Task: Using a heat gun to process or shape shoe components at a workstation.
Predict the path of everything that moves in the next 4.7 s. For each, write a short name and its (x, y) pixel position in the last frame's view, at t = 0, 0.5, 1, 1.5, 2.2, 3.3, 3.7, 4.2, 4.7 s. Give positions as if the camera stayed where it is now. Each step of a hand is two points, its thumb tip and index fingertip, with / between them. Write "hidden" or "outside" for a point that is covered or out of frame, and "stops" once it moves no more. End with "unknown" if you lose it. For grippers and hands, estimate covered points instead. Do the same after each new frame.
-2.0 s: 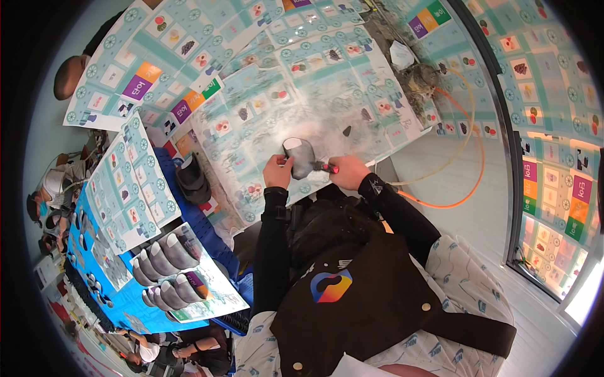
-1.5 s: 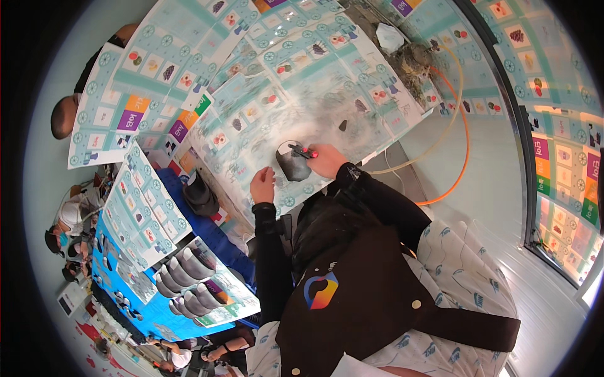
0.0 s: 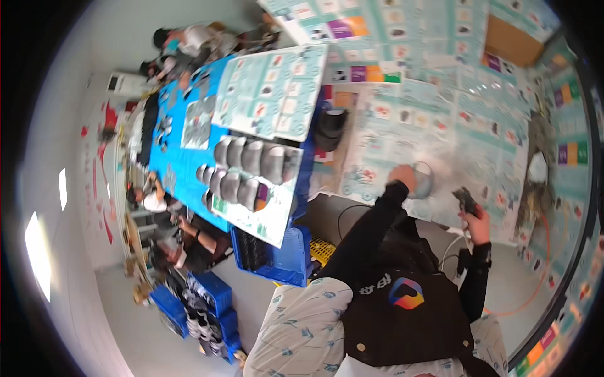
spray gun with red handle: (467, 203) (459, 198) (453, 209) (455, 221) (475, 205) (439, 192) (437, 200) (439, 197) (443, 197)
gray shoe cap piece: (421, 180) (271, 210) stops
gray shoe cap piece: (329, 127) (329, 127) (329, 127) (362, 148) (404, 179) (413, 181) stops
left hand: (413, 175)/(404, 173) (256, 205)/(256, 197) (251, 182)/(249, 173) (340, 112)/(338, 113) (416, 189)/(404, 184) (402, 174)/(402, 172) (403, 175)/(403, 173) (402, 173)/(402, 172) (410, 178)/(405, 173)
right hand: (465, 210)/(464, 201) (464, 206)/(461, 196) (457, 217)/(457, 207) (454, 231)/(458, 223) (469, 215)/(472, 211) (438, 194)/(439, 196) (438, 206)/(439, 203) (437, 205)/(436, 200) (443, 203)/(443, 201)

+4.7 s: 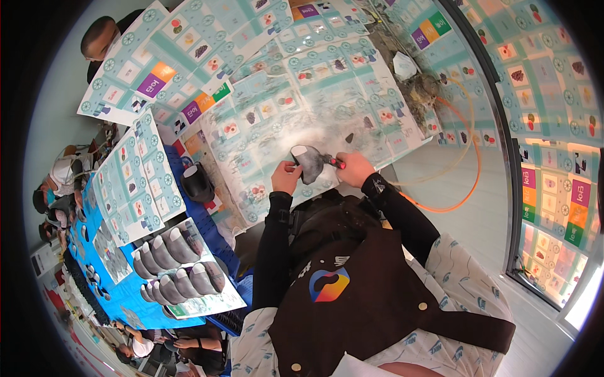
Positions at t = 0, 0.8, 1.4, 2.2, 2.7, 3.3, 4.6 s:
spray gun with red handle: (333, 162) (309, 165) (308, 170) (403, 130) stops
gray shoe cap piece: (308, 163) (297, 167) (297, 167) (297, 167) (267, 240) (211, 301) (185, 316)
left hand: (299, 164)/(293, 163) (271, 173)/(268, 171) (267, 176)/(265, 174) (288, 173)/(283, 174) (253, 256)/(246, 251) (213, 316)/(211, 313) (196, 305)/(191, 302)
right hand: (340, 164)/(340, 162) (316, 167)/(314, 166) (316, 170)/(315, 169) (405, 140)/(406, 133) (405, 132)/(405, 119) (336, 172)/(329, 165) (303, 196)/(296, 191)

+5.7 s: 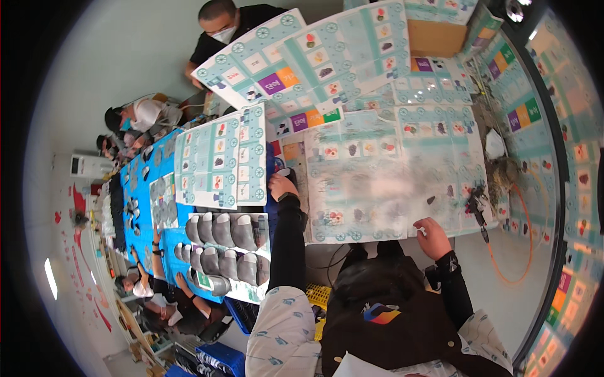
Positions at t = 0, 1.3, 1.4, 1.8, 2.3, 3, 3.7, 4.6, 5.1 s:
spray gun with red handle: (476, 205) (475, 200) (456, 202) (420, 203) (419, 212) (424, 215) (421, 221) (414, 208) (421, 215)
gray shoe cap piece: (286, 177) (391, 207) (390, 204) stops
left hand: (281, 173)/(278, 174) (383, 200)/(376, 194) (386, 196)/(378, 191) (383, 202)/(379, 197) (385, 203)/(382, 197) (381, 200)/(381, 196) (393, 200)/(385, 196) (356, 199)/(355, 199) (368, 200)/(366, 202)
right hand: (422, 230)/(418, 224) (472, 210)/(475, 200) (459, 215)/(459, 205) (421, 211)/(421, 207) (425, 215)/(423, 211) (423, 221)/(421, 218) (425, 225)/(425, 221) (414, 214)/(412, 205) (423, 221)/(422, 217)

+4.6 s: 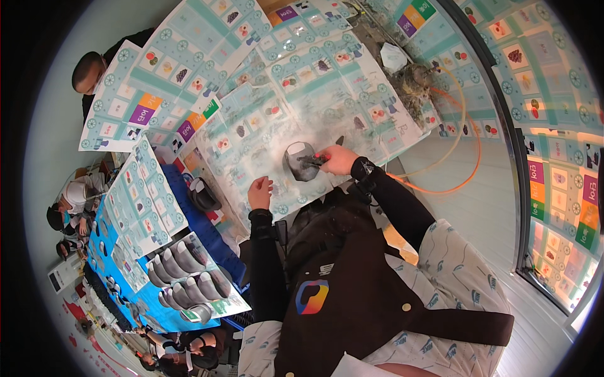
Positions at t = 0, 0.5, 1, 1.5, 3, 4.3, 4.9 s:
spray gun with red handle: (313, 162) (329, 163) (396, 111) hidden hidden (396, 117) (396, 117)
gray shoe cap piece: (301, 161) (301, 161) (311, 152) (236, 272) (224, 289) (220, 305) (220, 305)
left hand: (266, 175)/(267, 175) (280, 170)/(281, 172) (305, 153)/(300, 156) (232, 290)/(221, 284) (245, 302)/(241, 297) (239, 295)/(234, 289) (240, 292)/(233, 289)
right hand: (323, 165)/(319, 156) (340, 166)/(337, 162) (397, 117)/(400, 101) (356, 119)/(352, 108) (196, 373)/(201, 366) (232, 296)/(231, 291) (238, 295)/(238, 290)

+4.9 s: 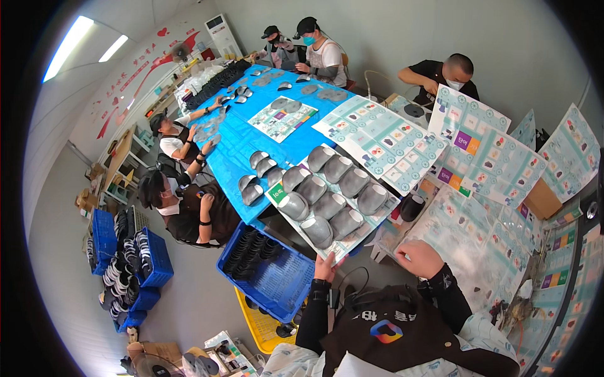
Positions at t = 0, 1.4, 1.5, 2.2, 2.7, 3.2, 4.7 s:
gray shoe cap piece: (345, 223) (254, 150) (250, 147) (255, 133) (256, 134) (258, 126) hidden
gray shoe cap piece: (293, 205) (212, 146) (209, 144) (229, 131) (234, 130) (241, 122) hidden
gray shoe cap piece: (317, 232) (230, 166) (227, 163) (240, 141) (243, 140) (246, 132) hidden
printed board loaded with shoe caps: (332, 198) (244, 138) (241, 137) (249, 130) (253, 129) stops
patchy black shoe cap piece: hidden hidden hidden hidden (322, 68) (322, 68) (335, 182)
left hand: (333, 251)/(331, 243) (241, 188)/(239, 180) (238, 183)/(236, 175) (248, 154)/(247, 152) (250, 151)/(250, 149) (287, 137)/(282, 135) (319, 173)/(320, 174)
right hand: (399, 254)/(403, 253) (405, 224)/(399, 220) (403, 223)/(397, 219) (380, 201)/(377, 199) (368, 192)/(367, 191) (356, 188)/(354, 187) (408, 229)/(401, 227)

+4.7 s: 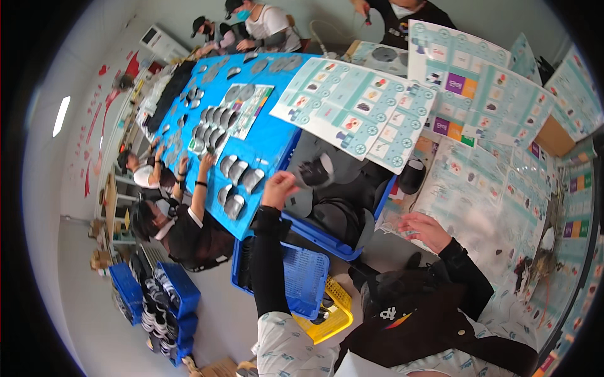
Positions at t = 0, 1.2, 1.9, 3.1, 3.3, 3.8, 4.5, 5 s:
patchy black shoe cap piece: (315, 171) (194, 192) (257, 183) (433, 214) (463, 224) (470, 223) (480, 222) (472, 235)
teal picture chart board: (338, 104) (338, 104) (338, 104) (338, 104) (338, 104) (332, 102) (309, 199) (327, 198)
left hand: (291, 175)/(292, 175) (177, 225)/(179, 214) (244, 245)/(244, 242) (363, 226)/(367, 219) (344, 162)/(345, 159) (343, 132)/(342, 135) (318, 257)/(316, 254) (377, 240)/(372, 237)
right hand: (412, 219)/(404, 216) (311, 248)/(307, 239) (322, 306)/(331, 293) (455, 225)/(434, 211) (483, 229)/(463, 210) unknown

